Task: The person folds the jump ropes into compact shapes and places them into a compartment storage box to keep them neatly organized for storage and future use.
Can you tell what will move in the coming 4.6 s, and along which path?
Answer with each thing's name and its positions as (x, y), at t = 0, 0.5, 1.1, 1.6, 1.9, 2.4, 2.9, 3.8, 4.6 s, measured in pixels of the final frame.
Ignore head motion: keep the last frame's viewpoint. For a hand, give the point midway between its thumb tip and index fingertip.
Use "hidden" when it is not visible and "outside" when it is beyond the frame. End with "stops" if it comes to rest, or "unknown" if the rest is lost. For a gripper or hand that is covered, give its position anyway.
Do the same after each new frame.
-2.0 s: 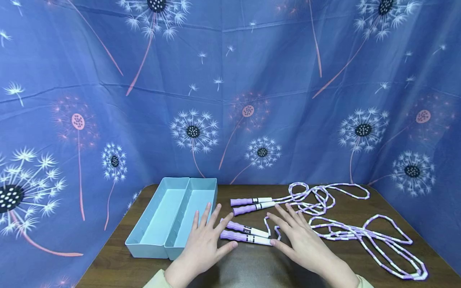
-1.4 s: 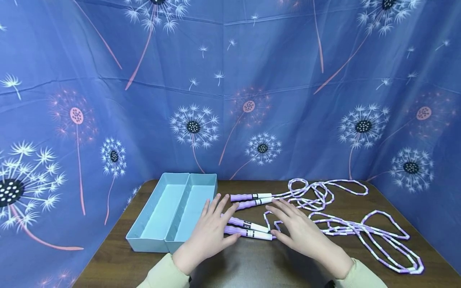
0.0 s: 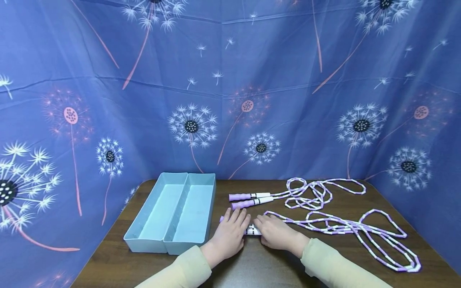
purple and white beaded jump rope: (252, 230) (253, 232) (258, 221) (259, 220) (260, 220) (261, 218) (259, 215) (245, 186) (241, 183)
left hand: (251, 230) (253, 230) (256, 220) (257, 220) (257, 220) (255, 217) (251, 212) (234, 184) (228, 184)
right hand: (263, 233) (265, 234) (266, 223) (267, 222) (268, 222) (270, 218) (273, 220) (287, 230) (281, 233)

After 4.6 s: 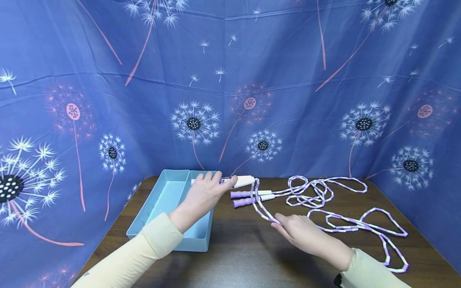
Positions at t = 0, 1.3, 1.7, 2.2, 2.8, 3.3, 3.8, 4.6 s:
purple and white beaded jump rope: (242, 181) (261, 198) (260, 198) (259, 199) (253, 201) (253, 205) (256, 212) (255, 206)
left hand: (230, 181) (253, 201) (253, 204) (252, 205) (246, 200) (245, 200) (247, 203) (247, 197)
right hand: (282, 230) (252, 221) (252, 221) (255, 226) (270, 223) (274, 217) (278, 209) (268, 209)

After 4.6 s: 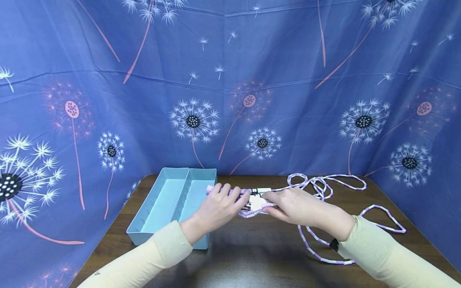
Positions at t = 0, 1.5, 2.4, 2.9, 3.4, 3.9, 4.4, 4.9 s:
purple and white beaded jump rope: (255, 205) (261, 210) (261, 210) (259, 201) (255, 181) (247, 175) (245, 179) (250, 190)
left hand: (248, 195) (251, 198) (254, 197) (248, 188) (242, 173) (236, 170) (234, 176) (238, 186)
right hand: (269, 208) (274, 196) (266, 202) unknown

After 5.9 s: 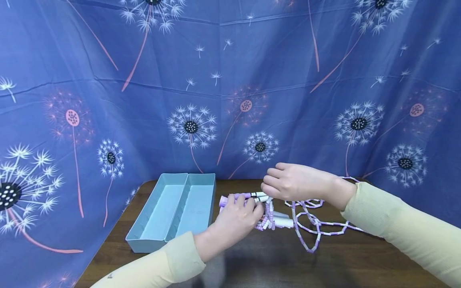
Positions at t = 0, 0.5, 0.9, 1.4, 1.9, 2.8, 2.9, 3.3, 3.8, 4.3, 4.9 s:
purple and white beaded jump rope: (269, 218) (276, 222) (277, 219) (269, 204) (264, 198) (250, 183) (247, 182) (241, 181) (242, 193) (252, 205) (263, 225)
left hand: (259, 208) (266, 210) (266, 207) (257, 196) (254, 194) (241, 186) (238, 184) (231, 182) (231, 190) (240, 202) (253, 217)

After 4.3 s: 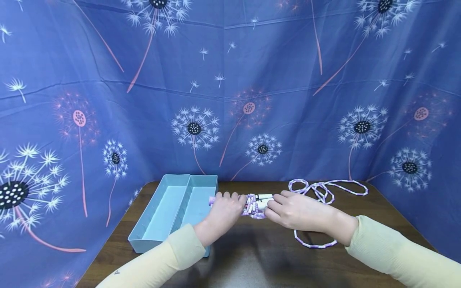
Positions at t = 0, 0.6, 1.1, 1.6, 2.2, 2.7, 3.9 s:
purple and white beaded jump rope: (254, 206) (265, 227) (275, 233) (280, 236) (274, 215) (268, 197) (253, 180)
left hand: (243, 203) (255, 218) (265, 221) (270, 219) (266, 201) (258, 187) (242, 177)
right hand: (277, 213) (282, 205) (283, 194) (283, 198) (283, 199) (277, 205) (270, 215)

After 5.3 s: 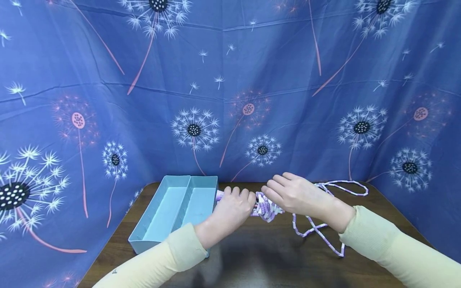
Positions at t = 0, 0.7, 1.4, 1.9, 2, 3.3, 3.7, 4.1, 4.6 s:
purple and white beaded jump rope: (264, 207) (275, 226) (277, 232) (271, 215) (267, 208) (243, 189) (242, 189) (246, 196) (255, 208)
left hand: (251, 200) (261, 215) (264, 218) (261, 216) (257, 210) (231, 189) (228, 189) (232, 194) (246, 203)
right hand: (272, 191) (270, 197) (268, 206) (271, 205) (273, 204) (267, 226) (265, 222) (266, 217) (268, 214)

